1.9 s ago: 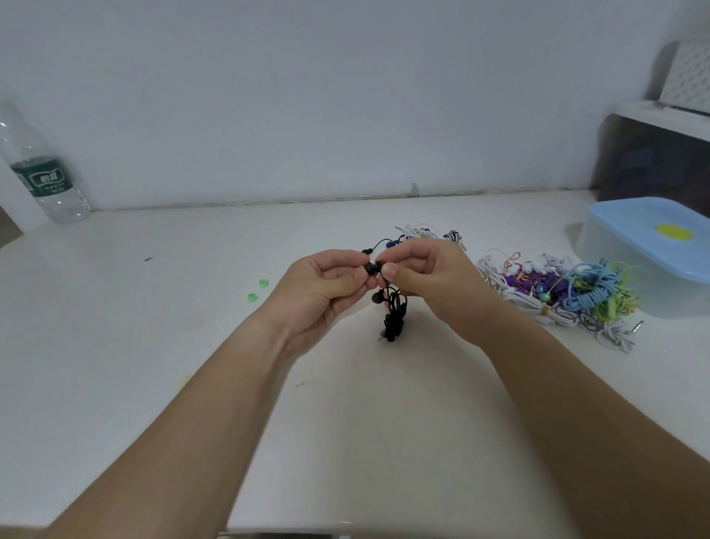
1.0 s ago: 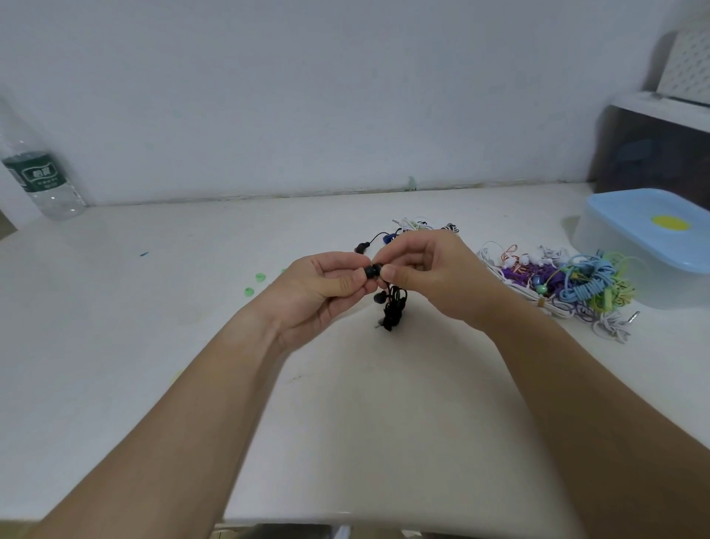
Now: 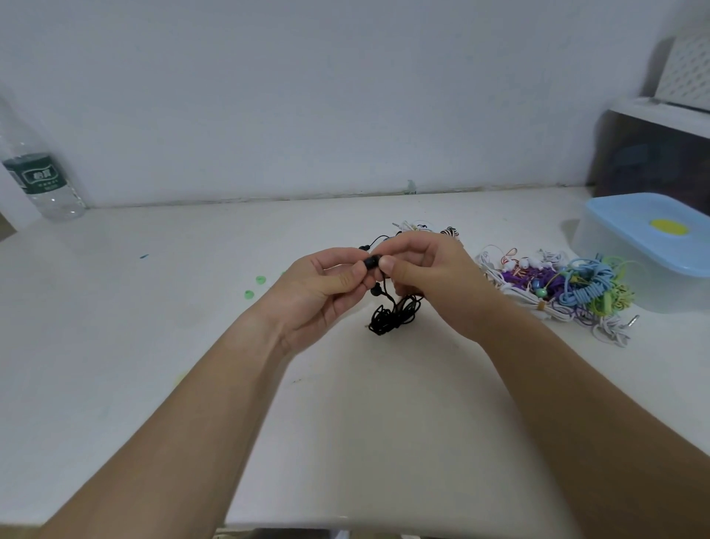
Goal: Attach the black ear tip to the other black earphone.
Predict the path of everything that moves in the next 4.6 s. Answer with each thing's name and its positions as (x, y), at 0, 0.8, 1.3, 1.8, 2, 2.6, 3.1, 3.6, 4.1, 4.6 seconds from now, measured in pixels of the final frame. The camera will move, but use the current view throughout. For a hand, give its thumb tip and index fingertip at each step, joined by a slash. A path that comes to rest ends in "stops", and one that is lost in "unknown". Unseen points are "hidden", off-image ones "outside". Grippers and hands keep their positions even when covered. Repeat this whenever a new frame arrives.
black earphones: (394, 311) (396, 301) (398, 302) (382, 309) (385, 306) (403, 298) (406, 302) (409, 304) (397, 300) (399, 299)
black ear tip: (369, 262) (380, 249) hidden hidden hidden hidden hidden hidden hidden hidden
black ear tip: hidden hidden hidden hidden hidden (318, 283) (331, 275) (345, 265) (361, 255) (371, 261)
left hand: (364, 269)/(369, 258) (366, 255)/(374, 257) (382, 287)/(386, 270) (369, 270)/(381, 268) (373, 267)/(380, 269) (317, 237)/(320, 241) (321, 284)/(320, 281) (352, 259)/(361, 250) (354, 255)/(363, 252) (366, 265)/(370, 258)
right hand: (382, 262)/(375, 258) (392, 251)/(380, 249) (407, 262)/(386, 256) (368, 287)/(377, 261) (375, 285)/(389, 269) (387, 262)/(382, 274) (390, 263)/(382, 278) (394, 267)/(383, 272) (387, 270)/(382, 259) (384, 265)/(380, 256)

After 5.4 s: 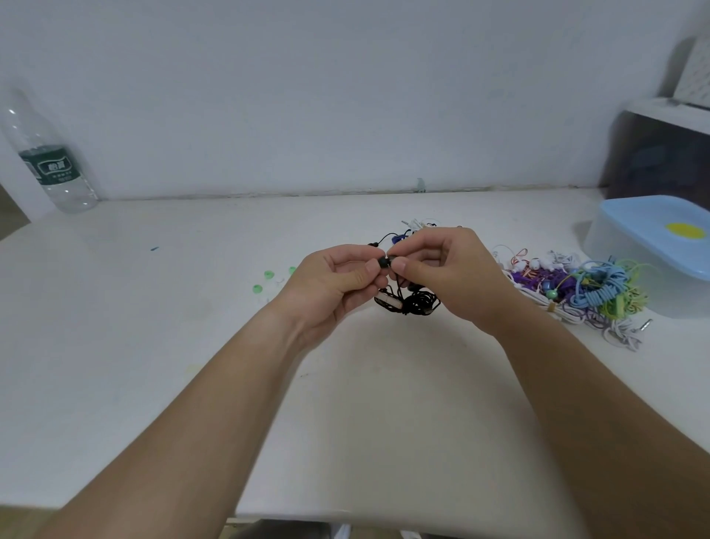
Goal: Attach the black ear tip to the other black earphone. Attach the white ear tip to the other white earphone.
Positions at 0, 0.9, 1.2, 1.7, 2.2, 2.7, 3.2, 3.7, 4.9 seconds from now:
black earphones: (408, 299) (407, 302) (405, 299) (406, 298) (407, 291) (419, 268) (433, 252) (444, 246) (400, 254)
black ear tip: (384, 262) (386, 268) (383, 263) (384, 263) (391, 249) (404, 226) hidden hidden hidden
white earphones with tan band: (549, 306) (549, 306) (549, 306) (549, 306) (549, 306) (549, 306) (549, 306) (549, 306) (447, 244)
left hand: (378, 268)/(383, 258) (379, 273)/(385, 261) (377, 268)/(382, 258) (377, 269)/(382, 259) (374, 247)/(384, 250) (394, 261)/(389, 252) (420, 239)/(417, 234) (469, 242)/(473, 237) (446, 232)/(440, 246)
right hand: (395, 264)/(391, 257) (395, 271)/(391, 265) (393, 266)/(390, 257) (392, 265)/(386, 258) (403, 249)/(397, 246) (419, 233)/(411, 230) (449, 221)/(439, 216) (561, 225)/(549, 217) (529, 258)/(506, 234)

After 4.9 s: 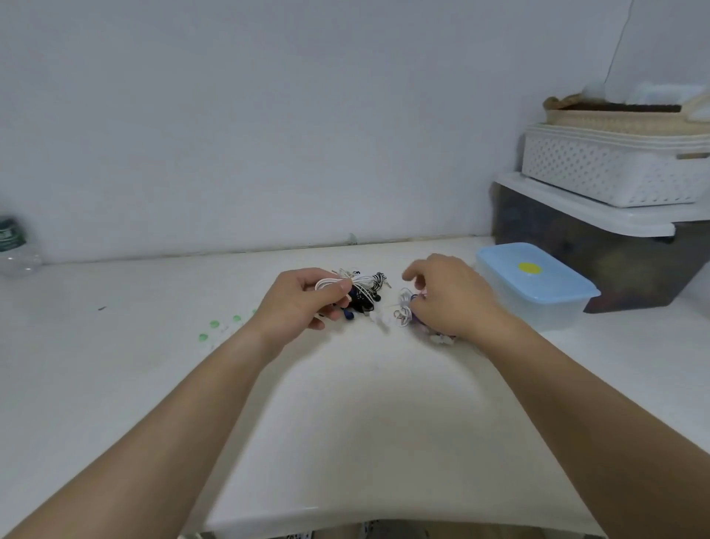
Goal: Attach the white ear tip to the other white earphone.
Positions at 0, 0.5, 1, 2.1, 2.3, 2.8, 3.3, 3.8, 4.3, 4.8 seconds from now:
white earphones with tan band: (346, 289) (303, 303) (317, 338) (307, 353) (308, 356) (314, 352) (315, 352) (312, 349) stops
left hand: (349, 280)/(348, 290) (303, 297)/(308, 303) (303, 349)/(305, 349) (244, 306)/(256, 305) (274, 317)/(287, 320) (259, 328)/(276, 318) (295, 301)/(297, 296) (291, 295)/(296, 292) (300, 306)/(304, 297) (299, 307)/(303, 298)
right hand: (418, 296)/(403, 278) (319, 332)/(333, 341) (333, 315)/(333, 304) (303, 308)/(290, 305) (307, 313)/(300, 301) (321, 310)/(315, 301) (321, 316)/(319, 306) (317, 305)/(316, 296) (307, 307)/(309, 295) (309, 308)/(311, 298)

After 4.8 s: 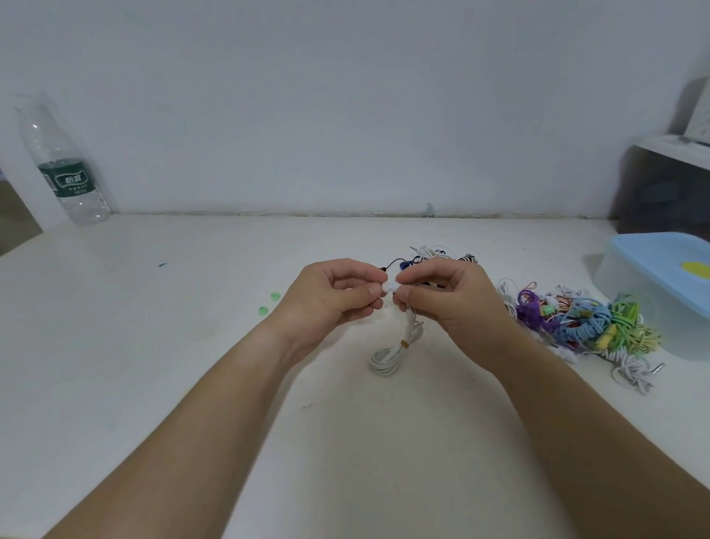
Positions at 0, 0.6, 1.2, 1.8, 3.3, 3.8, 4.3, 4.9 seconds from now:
left hand: (378, 291)/(386, 281) (383, 295)/(388, 284) (382, 297)/(389, 286) (383, 283)/(390, 282) (292, 266)/(305, 268) (298, 297)/(310, 301) (334, 276)/(339, 274) (370, 293)/(379, 283)
right hand: (395, 295)/(399, 283) (396, 296)/(396, 285) (399, 297)/(397, 287) (400, 298)/(399, 283) (405, 293)/(389, 287) (379, 292)/(370, 286) (387, 297)/(385, 285) (391, 295)/(392, 286)

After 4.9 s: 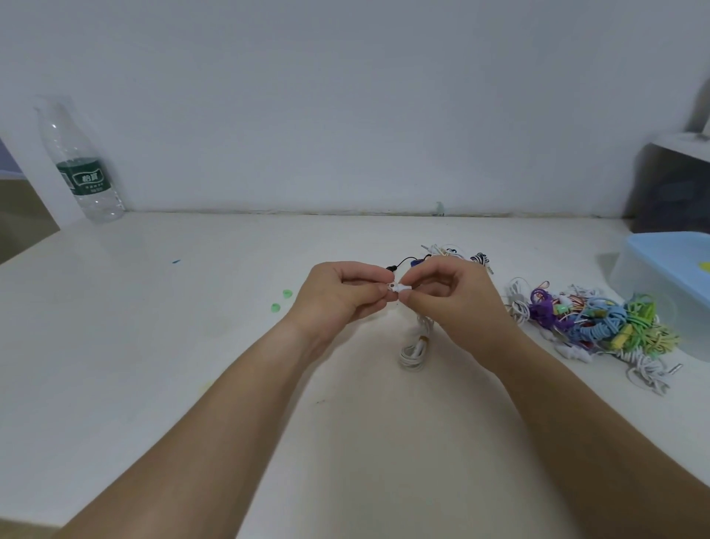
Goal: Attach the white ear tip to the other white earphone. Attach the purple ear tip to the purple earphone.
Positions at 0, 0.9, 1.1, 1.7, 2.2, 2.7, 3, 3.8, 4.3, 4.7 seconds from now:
white earphones with tan band: (418, 345) (417, 345) (417, 344) (417, 345) (415, 345) (417, 345) (411, 345) (463, 311) (447, 311) (433, 312)
purple earphones: (543, 309) (543, 309) (543, 309) (543, 309) (543, 309) (543, 309) (543, 309) (543, 309) (555, 304) (558, 261)
left hand: (383, 291)/(391, 281) (394, 296)/(395, 284) (397, 295)/(399, 285) (395, 299)/(394, 287) (394, 298)/(395, 286) (406, 291)/(405, 281) (407, 316)/(404, 310) (438, 293)/(441, 282) (492, 311)/(493, 299) (566, 297)/(542, 259)
right hand: (403, 293)/(405, 284) (410, 292)/(407, 279) (411, 290)/(408, 278) (411, 298)/(408, 285) (412, 294)/(408, 283) (420, 290)/(410, 282) (423, 352)/(405, 316) (542, 284)/(546, 269) (578, 263)/(567, 261) (591, 207)/(576, 205)

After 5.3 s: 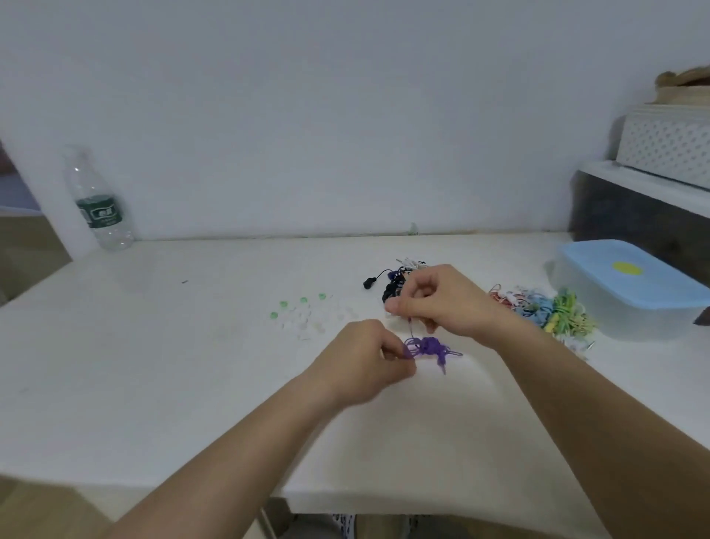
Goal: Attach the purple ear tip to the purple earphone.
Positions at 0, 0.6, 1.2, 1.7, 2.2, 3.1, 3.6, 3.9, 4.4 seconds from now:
purple earphones: (430, 348) (397, 341) (397, 339) (393, 339) stops
left hand: (412, 360)/(408, 368) (290, 294)/(299, 299) (299, 301)/(309, 297) (358, 288)/(362, 284) (360, 295)/(363, 283) (360, 295)/(364, 288) (361, 300)/(364, 291) (364, 302)/(365, 293) (364, 307)/(364, 296)
right hand: (383, 304)/(405, 309) (349, 292)/(366, 306) (362, 295)/(364, 299) (375, 295)/(366, 293) (380, 291)/(375, 287) (377, 292)/(372, 288) (376, 292)/(372, 292) stops

